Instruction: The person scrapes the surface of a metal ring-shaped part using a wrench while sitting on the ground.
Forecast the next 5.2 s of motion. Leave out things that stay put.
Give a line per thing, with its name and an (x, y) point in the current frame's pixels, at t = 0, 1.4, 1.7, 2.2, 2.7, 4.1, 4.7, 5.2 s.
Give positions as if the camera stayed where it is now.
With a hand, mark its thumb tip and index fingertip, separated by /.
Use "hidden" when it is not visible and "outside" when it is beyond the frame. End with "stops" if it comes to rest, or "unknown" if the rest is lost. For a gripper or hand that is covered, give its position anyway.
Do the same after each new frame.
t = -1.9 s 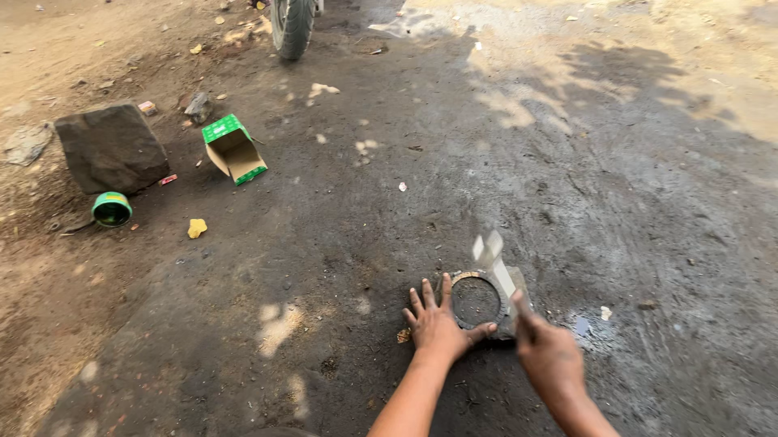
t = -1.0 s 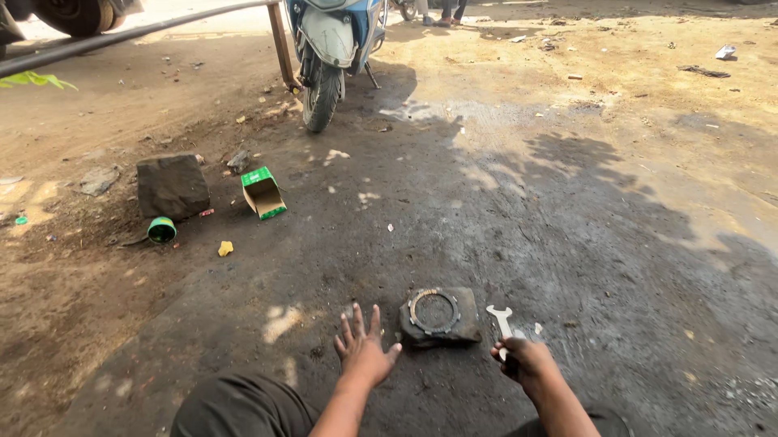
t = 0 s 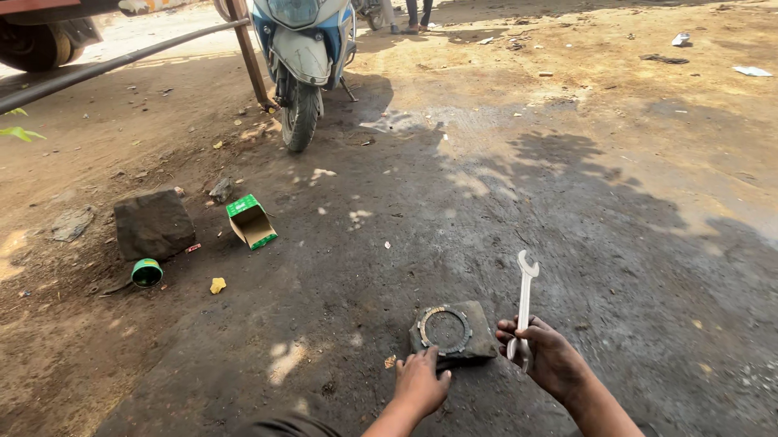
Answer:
silver open-ended wrench: (524, 306) (524, 292) (524, 295) (511, 290) (490, 284) (525, 283) (538, 289) (519, 292)
toothed metal clutch ring: (445, 330) (434, 299) (447, 296) (452, 300) (453, 297) (453, 304) stops
left hand: (449, 375)/(433, 346) (427, 269)/(426, 274) (431, 274)/(431, 278) (460, 296)/(426, 266) (467, 312)/(430, 270) (468, 318)/(429, 278) (466, 331)/(431, 279) (479, 323)/(425, 281)
right hand: (521, 330)/(518, 321) (522, 306)/(521, 305) (523, 299)/(522, 303) (510, 299)/(506, 298) (498, 307)/(496, 281) (524, 296)/(532, 277) (538, 295)/(544, 281) (520, 301)/(524, 285)

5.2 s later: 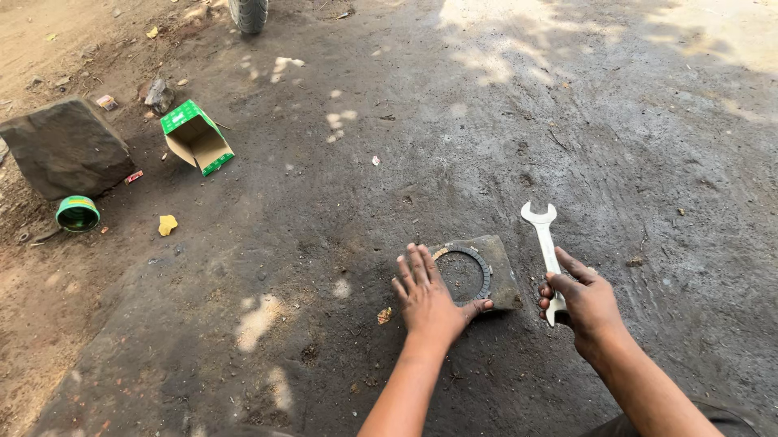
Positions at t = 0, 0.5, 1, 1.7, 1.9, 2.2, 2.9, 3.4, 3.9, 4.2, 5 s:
silver open-ended wrench: (550, 262) (533, 266) (574, 274) (508, 282) (508, 282) (500, 263) (469, 275) (466, 272) (472, 268) (465, 277) (464, 281)
left hand: (492, 306)/(419, 248) (486, 301)/(418, 246) (482, 301)/(423, 244) (475, 293)/(413, 252) (469, 288)/(413, 248) (471, 293)/(415, 249) (472, 294)/(415, 249) (472, 298)/(415, 253) (471, 301)/(415, 258) (472, 296)/(413, 254) (469, 306)/(413, 259)
right hand: (551, 277)/(557, 251) (528, 283)/(542, 250) (568, 278)/(559, 275) (508, 305)/(513, 269) (510, 304)/(515, 270) (500, 293)/(507, 257) (481, 304)/(476, 270) (481, 305)/(472, 273) (478, 296)/(473, 285) (479, 303)/(471, 269) (474, 303)/(467, 267)

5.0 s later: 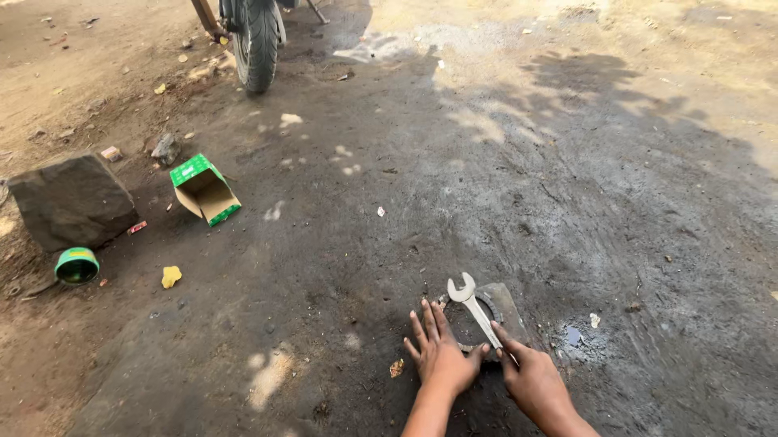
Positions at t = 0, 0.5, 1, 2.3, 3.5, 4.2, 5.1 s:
silver open-ended wrench: (485, 325) (516, 290) (503, 285) (480, 310) (447, 394) (475, 418) (456, 399)
toothed metal clutch ring: (469, 322) (467, 321) (467, 319) (467, 328) (490, 389) (490, 389) (497, 366)
left hand: (489, 350)/(430, 303) (485, 347)/(429, 296) (486, 346)/(430, 294) (487, 344)/(430, 295) (451, 379)/(467, 382) outside/(474, 401) (458, 406)/(464, 397)
right hand: (497, 348)/(488, 311) (520, 329)/(528, 294) (519, 325)/(519, 297) (504, 338)/(494, 315) (480, 436)/(471, 411) (519, 412)/(512, 378) (509, 394)/(500, 357)

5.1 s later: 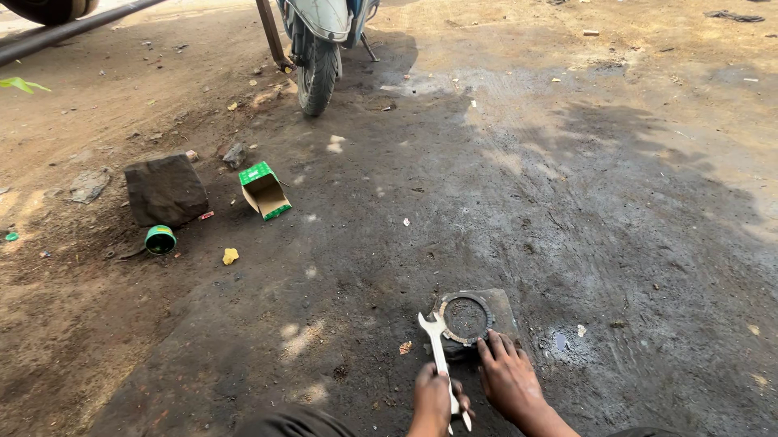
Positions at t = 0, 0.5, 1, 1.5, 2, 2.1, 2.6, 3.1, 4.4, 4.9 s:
silver open-ended wrench: (442, 369) (424, 322) (430, 309) (448, 324) (442, 317) (444, 308) (443, 301) (457, 310) (460, 315) (450, 307)
toothed metal clutch ring: (466, 318) (461, 304) (446, 292) (454, 293) (457, 290) (457, 292) (460, 290) (459, 293) (460, 302) (463, 299)
left hand: (443, 373)/(449, 368) (424, 328)/(429, 324) (433, 315)/(430, 305) (447, 332)/(444, 340) (457, 334)/(449, 324) (455, 327)/(449, 321) (447, 320)/(458, 335) (457, 318)/(472, 339) (459, 322)/(463, 340) (448, 305)/(454, 330)
right hand: (484, 366)/(481, 337) (477, 341)/(478, 329) (468, 336)/(470, 311) (472, 335)/(481, 312) (474, 337)/(476, 316) (474, 339)/(478, 318) (464, 336)/(488, 290) stops

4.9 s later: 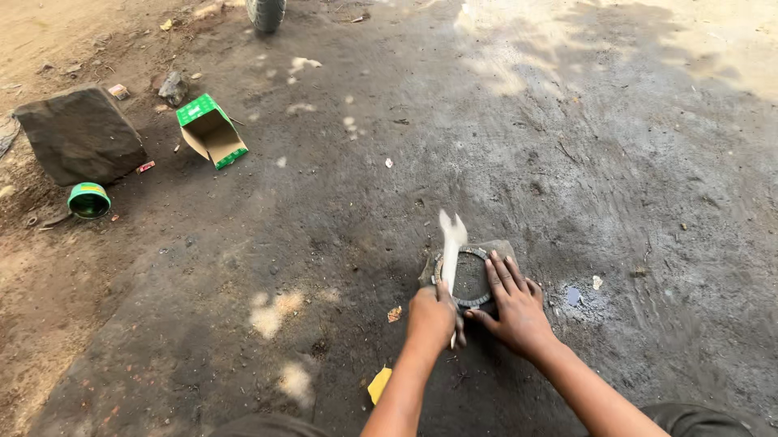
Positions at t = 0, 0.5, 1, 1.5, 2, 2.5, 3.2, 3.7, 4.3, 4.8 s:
silver open-ended wrench: (449, 277) (444, 268) (430, 260) (434, 280) (460, 277) (469, 286) (458, 266) (448, 289) (458, 285) (466, 297)
left hand: (445, 275)/(453, 303) (440, 277)/(440, 298) (424, 264)/(435, 293) (444, 294)/(456, 312) (464, 295)/(467, 306) (472, 299)/(481, 313) (464, 294)/(463, 312) (448, 303)/(462, 313) (461, 301)/(473, 317) (466, 308)/(469, 322)

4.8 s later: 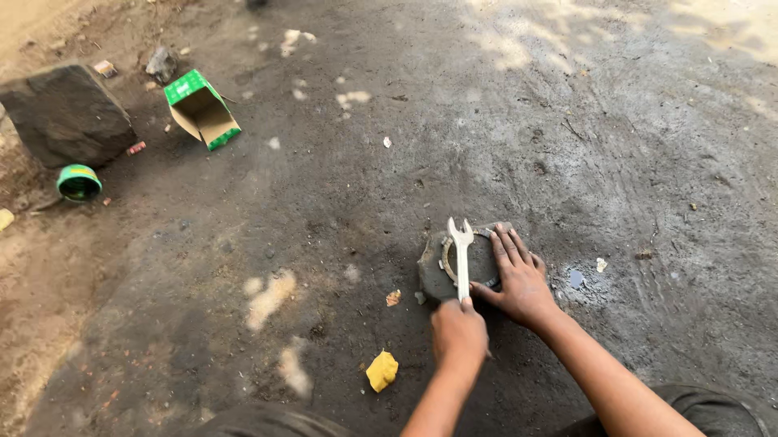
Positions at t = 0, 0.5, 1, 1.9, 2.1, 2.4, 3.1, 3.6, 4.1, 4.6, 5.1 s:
silver open-ended wrench: (463, 282) (441, 255) (450, 263) (463, 259) (461, 262) (449, 257) (466, 264) (471, 260) (465, 264) (429, 260) (452, 278)
left hand: (463, 292)/(466, 307) (452, 276)/(459, 294) (453, 281)/(458, 295) (464, 290)/(462, 301) (464, 290)/(462, 301) (460, 284)/(460, 294) (468, 282)/(468, 295) (470, 282)/(467, 294) (467, 284)/(466, 298) (434, 263)/(444, 286) (457, 282)/(472, 306)

